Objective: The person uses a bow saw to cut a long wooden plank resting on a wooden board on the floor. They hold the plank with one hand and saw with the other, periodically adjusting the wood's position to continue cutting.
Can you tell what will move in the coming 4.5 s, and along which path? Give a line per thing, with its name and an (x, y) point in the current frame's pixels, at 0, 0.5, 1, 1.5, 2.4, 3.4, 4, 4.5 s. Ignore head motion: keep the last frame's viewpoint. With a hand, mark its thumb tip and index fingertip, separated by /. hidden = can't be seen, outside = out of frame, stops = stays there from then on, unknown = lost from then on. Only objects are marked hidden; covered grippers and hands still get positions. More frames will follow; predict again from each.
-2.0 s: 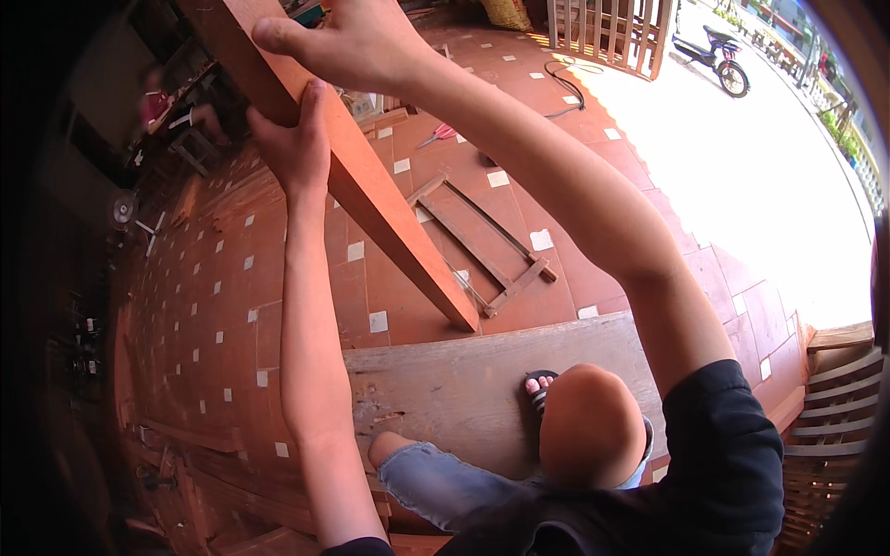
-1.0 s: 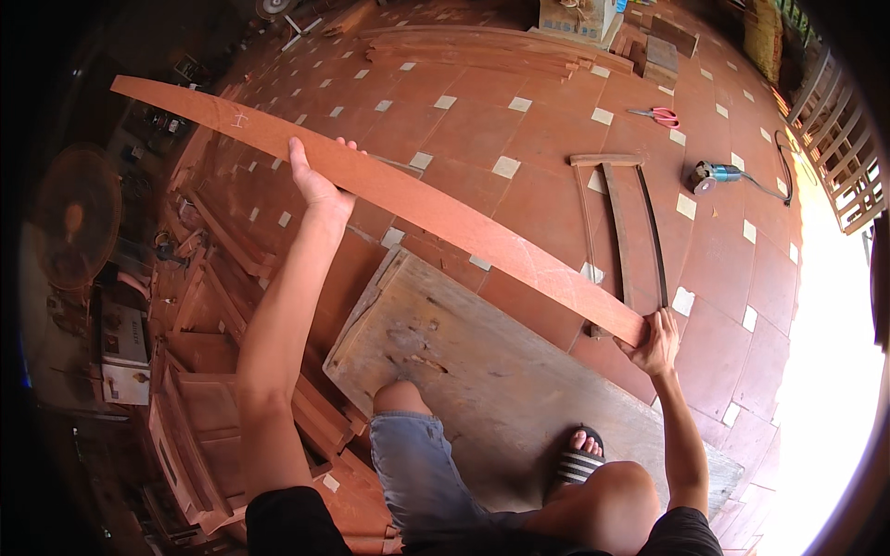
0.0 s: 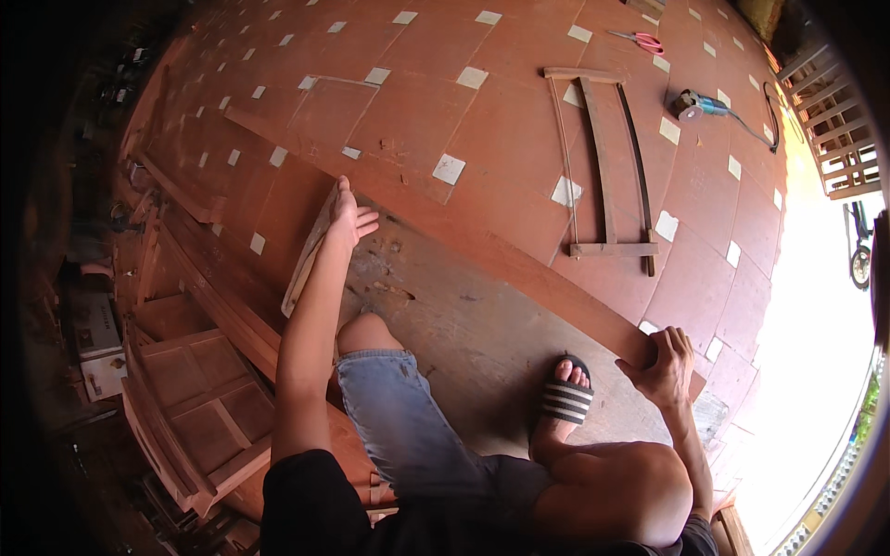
long reddish wooden plank: (445, 227) (508, 264) (499, 259) (499, 255) (463, 241) (515, 277) (486, 260) (459, 240)
left hand: (340, 172)/(357, 197) (531, 256)/(519, 214) (568, 322)/(576, 282) (566, 316)/(571, 282) (566, 338)/(574, 300) (628, 374)/(634, 346) (631, 370)/(636, 347) (635, 373)/(651, 336)
right hand: (626, 362)/(651, 345) (622, 364)/(655, 318) (663, 424)/(692, 396) (626, 362)/(649, 317) (608, 356)/(617, 324) (660, 387)/(670, 360) (631, 253)/(628, 233) (625, 236)/(618, 221)

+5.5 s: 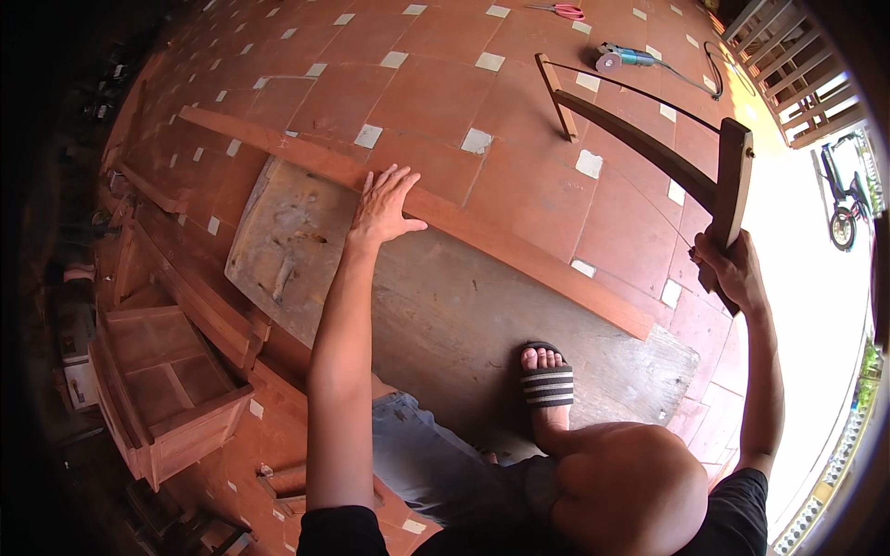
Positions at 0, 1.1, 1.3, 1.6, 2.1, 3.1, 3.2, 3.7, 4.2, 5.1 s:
long reddish wooden plank: (417, 204) (430, 218) (429, 220) (427, 218) (421, 200) (403, 192) stops
wooden bow saw: (647, 146) (634, 67) (631, 56) (647, 92) (634, 119) (495, 173) (484, 180) (474, 188) (470, 198) (467, 205)
left hand: (417, 225)/(413, 174) (433, 238)/(421, 189) (430, 240)/(419, 191) (427, 237)/(418, 190) (438, 231)/(431, 185) (427, 223)/(430, 188) stops

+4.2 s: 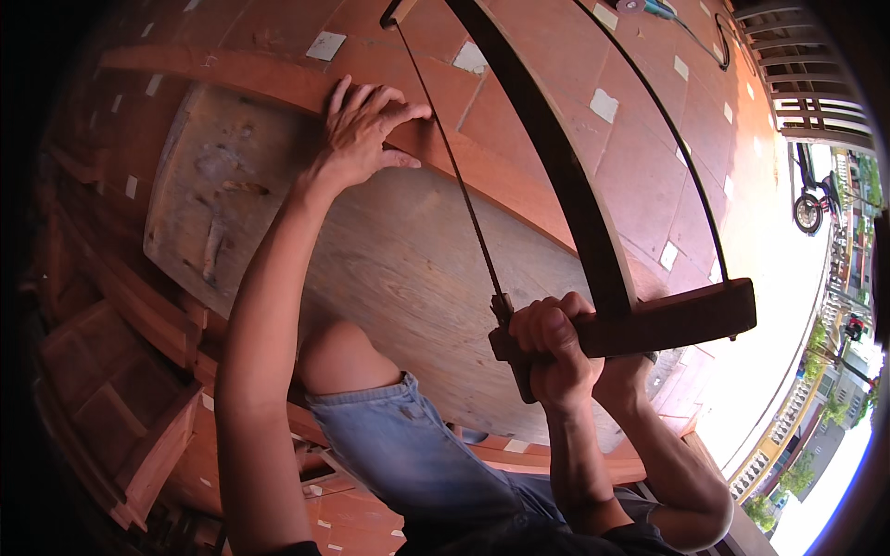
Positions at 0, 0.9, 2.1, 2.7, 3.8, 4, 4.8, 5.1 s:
wooden bow saw: (553, 146) (556, 157) (548, 124) (582, 183) (537, 129) (571, 190) (583, 206) (535, 113)
left hand: (412, 160)/(423, 111) (409, 159)/(421, 111) (408, 153)/(423, 104) (365, 80)/(290, 105) (364, 83)/(297, 98) (356, 82)/(290, 101) (367, 79)/(301, 97) (375, 78)/(308, 94)
right hand: (554, 315)/(558, 339) (555, 321)/(560, 348) (530, 238)/(535, 273) (590, 411)/(590, 430) (520, 243)/(527, 280) (579, 430)/(579, 446) (587, 448)/(581, 459) (509, 201)/(516, 231)

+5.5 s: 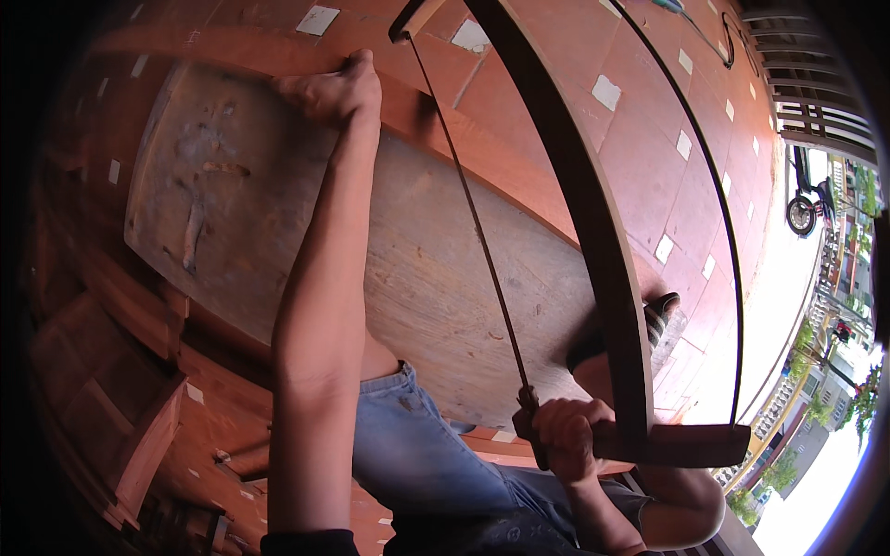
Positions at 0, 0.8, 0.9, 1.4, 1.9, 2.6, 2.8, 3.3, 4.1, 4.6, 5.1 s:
wooden bow saw: (581, 188) (550, 109) (540, 93) (558, 154) (581, 198) (577, 200) (546, 119) outside (575, 110) (585, 138) (592, 191)
left hand: (359, 59)/(287, 75) (363, 53)/(294, 74) (370, 52)/(304, 74) (359, 54)/(292, 76) (354, 52)/(289, 79) (353, 60)/(290, 84) (361, 53)/(293, 77) (339, 61)/(267, 83) (360, 52)/(294, 77) stops
right hand: (568, 390)/(564, 408) (524, 227)/(524, 257) (508, 190)/(511, 220) (549, 316)/(546, 344) (574, 436)/(570, 451) (570, 434)/(566, 448) (513, 225)/(516, 256) (592, 88)/(622, 143) (562, 245)/(569, 284) (570, 274)/(574, 308) (591, 423)/(585, 432)

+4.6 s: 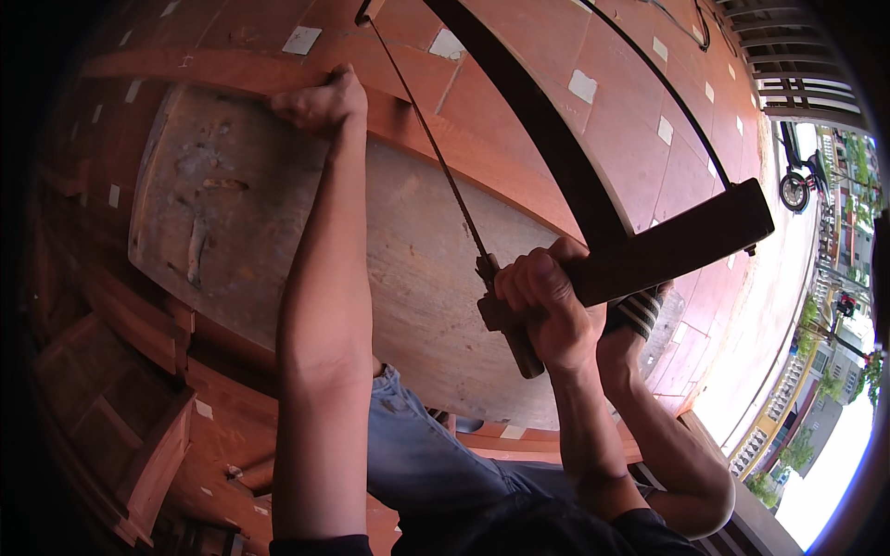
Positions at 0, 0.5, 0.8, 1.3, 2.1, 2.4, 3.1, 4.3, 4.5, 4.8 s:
long reddish wooden plank: (373, 115) (371, 118) (367, 117) (364, 114) (373, 119) (391, 124) (427, 141) (464, 143) (470, 155) (467, 164)
wooden bow saw: (545, 125) (561, 177) (536, 158) (520, 123) (524, 20) outside (734, 137) (691, 172) (697, 175) (745, 211)
left hand: (342, 70)/(284, 94) (337, 68)/(282, 94) (337, 74)/(280, 99) (336, 66)/(275, 98) (336, 70)/(279, 100) (336, 66)/(283, 95) (432, 77)/(398, 47) (578, 267)/(595, 229) (575, 259)/(592, 210) (573, 257)/(592, 212)
right hand: (542, 256)/(552, 290) (580, 404)/(577, 415) (537, 336)/(541, 356) (511, 258)/(522, 286) outside/(561, 1) (638, 17)/(651, 39) (744, 202)/(749, 221) (704, 248)/(703, 243) (710, 251)/(706, 252) (750, 268)/(753, 281)

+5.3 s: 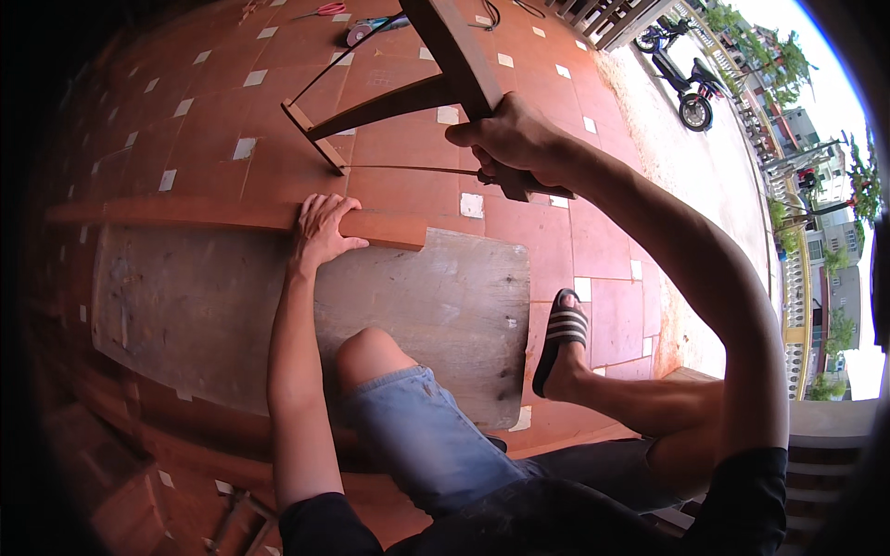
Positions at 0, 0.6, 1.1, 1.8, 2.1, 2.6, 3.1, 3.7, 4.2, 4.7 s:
long reddish wooden plank: (236, 213) (240, 214) (258, 216) (262, 215) (263, 215) (264, 216) (264, 218) (268, 207) (255, 219) (264, 215)
wooden bow saw: (387, 107) (430, 169) (428, 179) (433, 186) (433, 189) (443, 197) (451, 205) (422, 179) (446, 198) (425, 182)
left hand: (360, 243)/(355, 209) (359, 246)/(356, 209) (357, 247)/(354, 210) (359, 245)/(355, 208) (358, 245)/(355, 207) (356, 245)/(353, 209) (356, 245)/(352, 210) (331, 208)/(288, 192) (320, 207)/(282, 226) (324, 203)/(275, 227)
right hand: (451, 137)/(478, 147) (493, 261)/(509, 272) (479, 274)/(497, 291) (472, 273)/(491, 293) (469, 268)/(488, 290) (485, 284)/(502, 304) (504, 303)/(520, 323) (440, 242)/(455, 259) (490, 291)/(508, 312) (445, 244)/(464, 266)

